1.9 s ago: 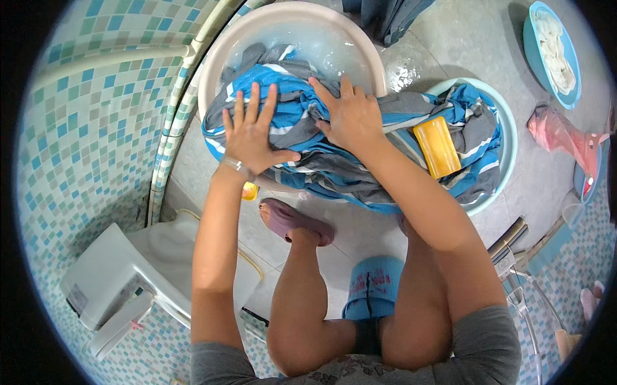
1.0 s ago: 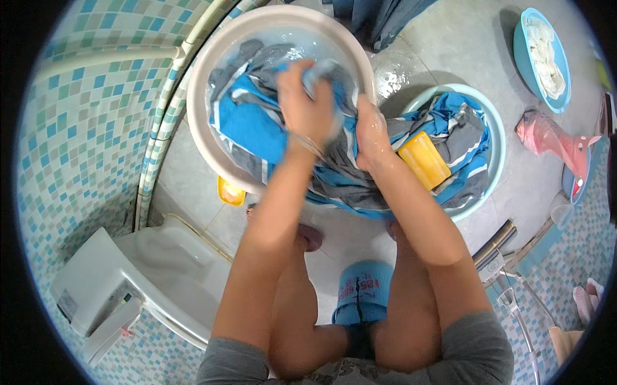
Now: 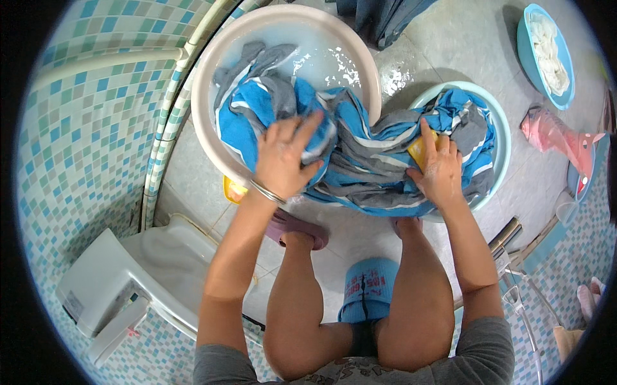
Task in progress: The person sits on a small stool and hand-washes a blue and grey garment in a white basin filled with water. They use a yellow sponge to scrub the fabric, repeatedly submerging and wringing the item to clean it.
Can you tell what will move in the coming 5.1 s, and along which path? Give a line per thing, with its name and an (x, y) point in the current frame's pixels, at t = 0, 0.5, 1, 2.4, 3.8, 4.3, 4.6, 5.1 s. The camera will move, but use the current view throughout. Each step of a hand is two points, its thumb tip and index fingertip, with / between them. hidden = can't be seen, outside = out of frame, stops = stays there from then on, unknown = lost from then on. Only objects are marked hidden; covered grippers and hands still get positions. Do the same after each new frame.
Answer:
blue and grey striped garment: (337, 149) (328, 163) (322, 151) (329, 177) (329, 168) (335, 168) (333, 153) (328, 157)
yellow soap bar: (427, 154) (410, 129) (324, 182) (311, 130) (406, 151) (467, 167) stops
left hand: (318, 164)/(318, 115) (298, 215)/(296, 217) (280, 171)/(299, 160) (264, 176)/(291, 160) (265, 164)/(279, 153) (281, 175)/(307, 141) (286, 131)/(274, 110) (282, 133)/(276, 116)
right hand: (418, 174)/(426, 121) (397, 144)/(399, 67) (325, 205)/(319, 160) (301, 141)/(306, 120) (395, 174)/(397, 105) (366, 174)/(383, 124) (346, 117)/(344, 116) (330, 110)/(317, 124)

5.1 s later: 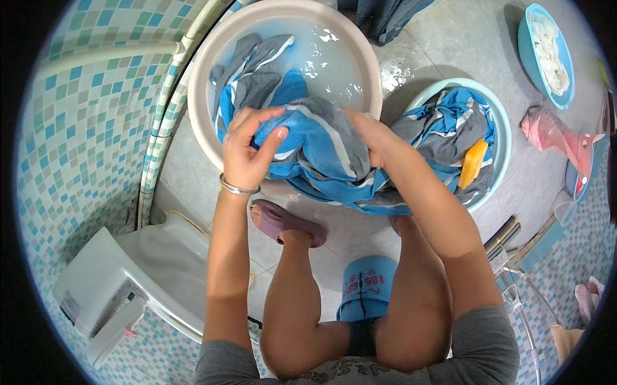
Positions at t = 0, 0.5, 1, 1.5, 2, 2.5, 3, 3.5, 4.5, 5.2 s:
blue and grey striped garment: (330, 152) (324, 147) (328, 151) (334, 142) (328, 145) (329, 147) (321, 155) (329, 137) (327, 141) (325, 145)
left hand: (284, 127)/(277, 109) (274, 109)/(266, 98) (306, 99)/(276, 66) (343, 115)/(332, 121) (267, 102)/(255, 111) (287, 138)/(281, 98) (294, 94)/(285, 83) (354, 127)/(350, 134) (254, 123)/(259, 108) (319, 91)/(309, 96)
right hand: (332, 104)/(319, 119) (357, 79)/(340, 79) (327, 79)/(323, 85) (331, 103)/(327, 108) (353, 96)/(342, 101) (354, 103)/(351, 85) (323, 87)/(313, 97) (319, 93)/(321, 93) (341, 80)/(328, 78) (326, 89)/(314, 91)

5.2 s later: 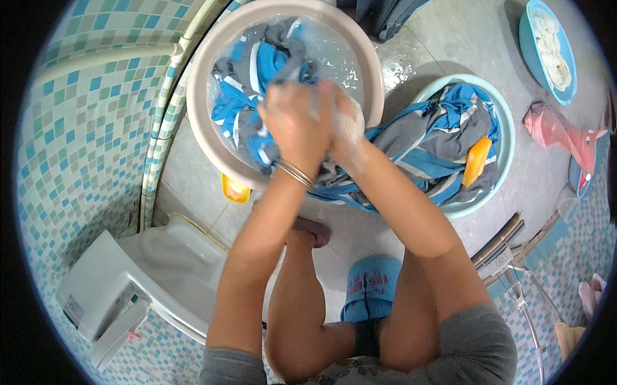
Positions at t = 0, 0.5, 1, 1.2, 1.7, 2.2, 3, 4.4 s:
blue and grey striped garment: (328, 144) (320, 146) (326, 146) (330, 132) (338, 127) (321, 152) (322, 147) (328, 145)
left hand: (320, 90)/(310, 95) (261, 75)/(253, 81) (299, 133)/(266, 96) (349, 151)/(332, 119) (362, 137)/(352, 132) (293, 94)/(286, 100) (297, 76)/(283, 68) (268, 115)/(267, 96)
right hand: (328, 87)/(316, 91) (334, 81)/(323, 86) (312, 108)/(337, 80) (345, 72)/(322, 75) (332, 85)/(318, 86) (310, 99)/(308, 112) (319, 111)/(316, 95) (348, 83)/(332, 76)

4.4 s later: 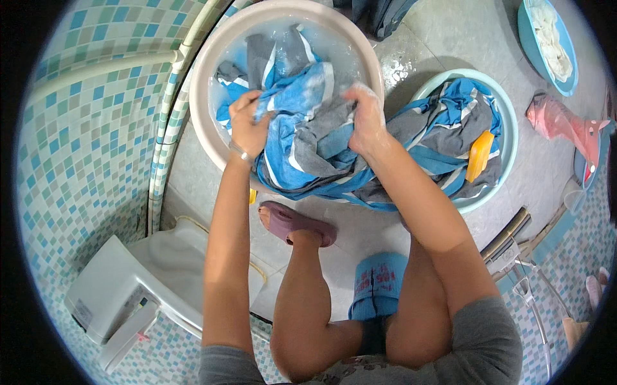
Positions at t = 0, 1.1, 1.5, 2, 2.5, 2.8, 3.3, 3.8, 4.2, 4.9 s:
blue and grey striped garment: (330, 144) (334, 142) (326, 144) (338, 135) (332, 139) (344, 132) (352, 126) (342, 144) (340, 138) (325, 140)
left hand: (269, 117)/(268, 98) (221, 108)/(205, 112) (279, 127)/(312, 81) (245, 126)/(217, 93) (266, 123)/(266, 74) (309, 118)/(325, 80) (371, 115)/(358, 88) (321, 147)/(292, 84) (285, 102)/(283, 65) (287, 63)/(281, 49)
right hand: (346, 82)/(330, 76) (328, 87)/(348, 71) (339, 180)/(352, 155) (354, 109)/(366, 75) (323, 106)/(317, 79) (358, 63)/(343, 62) (357, 73)/(339, 76) (316, 85)/(329, 38) (320, 79)/(317, 55) (312, 95)/(309, 84)

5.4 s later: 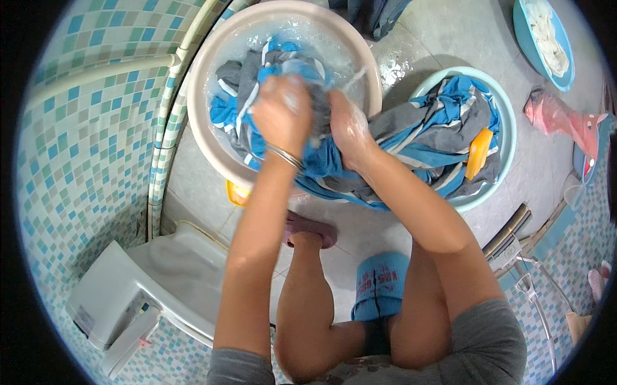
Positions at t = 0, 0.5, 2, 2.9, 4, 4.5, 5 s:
blue and grey striped garment: (328, 146) (333, 152) (327, 148) (336, 125) (333, 141) (328, 144) (341, 147)
left hand: (302, 79)/(294, 85) (286, 128)/(284, 78) (302, 122)/(260, 70) (364, 122)/(336, 99) (321, 121)/(301, 124) (278, 138)/(250, 104) (291, 143)/(271, 123)
right hand: (325, 91)/(312, 102) (306, 113)/(318, 83) (299, 96)/(316, 71) (349, 67)/(322, 80) (302, 68)/(294, 76) (341, 134)/(343, 93) (307, 120)/(300, 90)

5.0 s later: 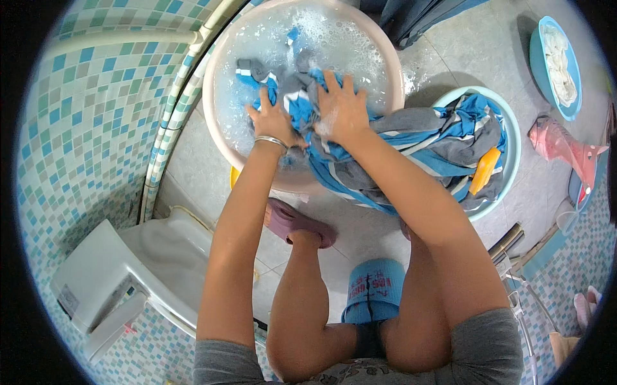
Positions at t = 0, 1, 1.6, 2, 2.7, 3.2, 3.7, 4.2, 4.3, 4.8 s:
blue and grey striped garment: (352, 149) (360, 138) (360, 122) (356, 117) (353, 91) (352, 108) (374, 110) (373, 119) (370, 120) (363, 119)
left hand: (302, 141)/(284, 118) (303, 165)/(316, 88) (238, 124)/(234, 102) (292, 131)/(269, 60) (211, 91)/(233, 57) (316, 105)/(332, 40) (307, 76)/(308, 77) (211, 103)/(206, 89) (198, 105)/(192, 85) (300, 147)/(304, 72)
right hand: (323, 119)/(319, 88) (409, 161)/(396, 129) (408, 117)/(411, 74) (408, 162)/(403, 132) (464, 104)/(457, 89) (352, 156)/(336, 114) (357, 147)/(355, 109) (359, 160)/(353, 149) (356, 179)/(350, 159) (349, 144)/(340, 93)

